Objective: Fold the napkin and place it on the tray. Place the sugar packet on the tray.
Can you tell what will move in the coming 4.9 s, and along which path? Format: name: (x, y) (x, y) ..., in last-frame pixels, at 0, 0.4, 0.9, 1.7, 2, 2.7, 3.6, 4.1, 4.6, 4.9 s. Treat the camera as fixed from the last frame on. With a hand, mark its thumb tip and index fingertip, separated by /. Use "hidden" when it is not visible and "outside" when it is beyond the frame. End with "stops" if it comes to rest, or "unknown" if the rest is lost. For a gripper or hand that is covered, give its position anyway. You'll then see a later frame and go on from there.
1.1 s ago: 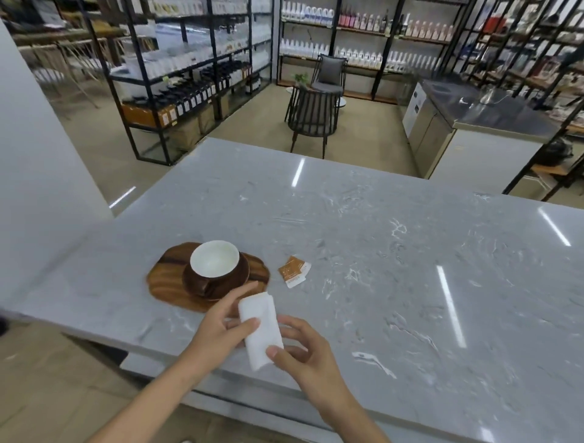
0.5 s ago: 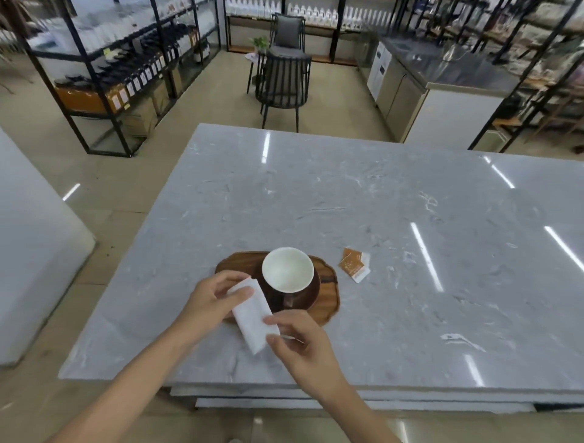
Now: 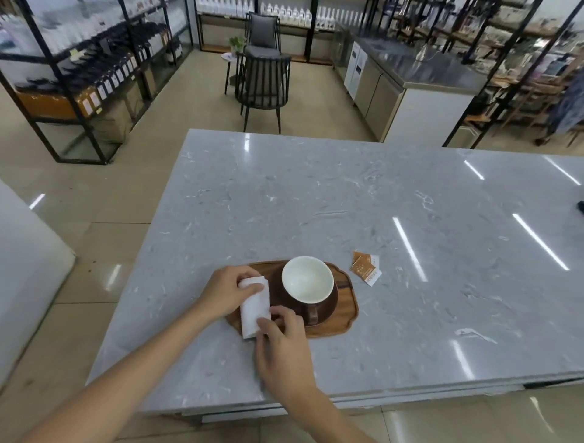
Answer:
white folded napkin: (255, 307) (252, 300) (255, 299) (256, 293) stops
orange and white sugar packet: (366, 271) (366, 271) (366, 271) (366, 271) (366, 271) (363, 271) (359, 269) (346, 258) (344, 261) (343, 263)
orange and white sugar packet: (367, 259) (367, 259) (367, 259) (367, 259) (367, 259) (366, 260) (366, 270) (363, 264) (358, 266) (360, 279)
left hand: (259, 287)/(261, 280) (259, 280)/(260, 275) (260, 275)/(262, 272) (252, 294)/(258, 274) (252, 293)/(261, 271) (345, 251)/(347, 242) (377, 267)/(385, 250) (366, 258)/(367, 250) stops
right hand: (261, 338)/(259, 324) (253, 349)/(252, 316) (253, 355)/(253, 320) (251, 345)/(254, 315) (273, 334)/(270, 305) (378, 273)/(377, 266) (387, 264)/(382, 255) (384, 241)/(379, 238) (373, 266)/(375, 257) (386, 271)/(378, 267)

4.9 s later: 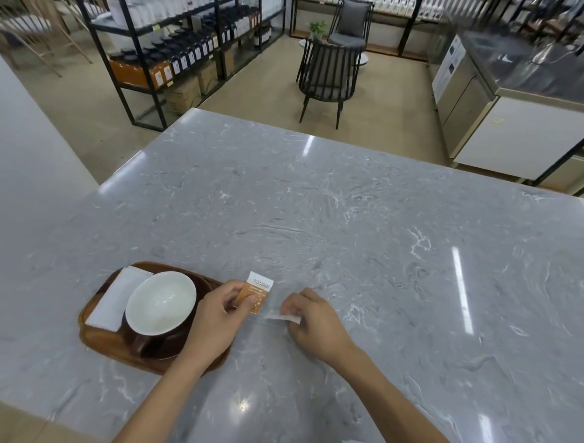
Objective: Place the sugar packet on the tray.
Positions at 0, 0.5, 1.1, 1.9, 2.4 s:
orange and white sugar packet: (254, 292) (270, 295) (234, 331) (216, 335) (215, 333)
orange and white sugar packet: (284, 317) (289, 310) (251, 339) (222, 340) (218, 341)
left hand: (253, 298)/(258, 289) (269, 302)/(276, 292) (237, 360)/(226, 335) (208, 393)/(208, 358) (205, 387)/(209, 356)
right hand: (294, 321)/(285, 313) (297, 300)/(295, 289) (254, 325)/(251, 321) (234, 331)/(230, 316) (229, 346)/(220, 331)

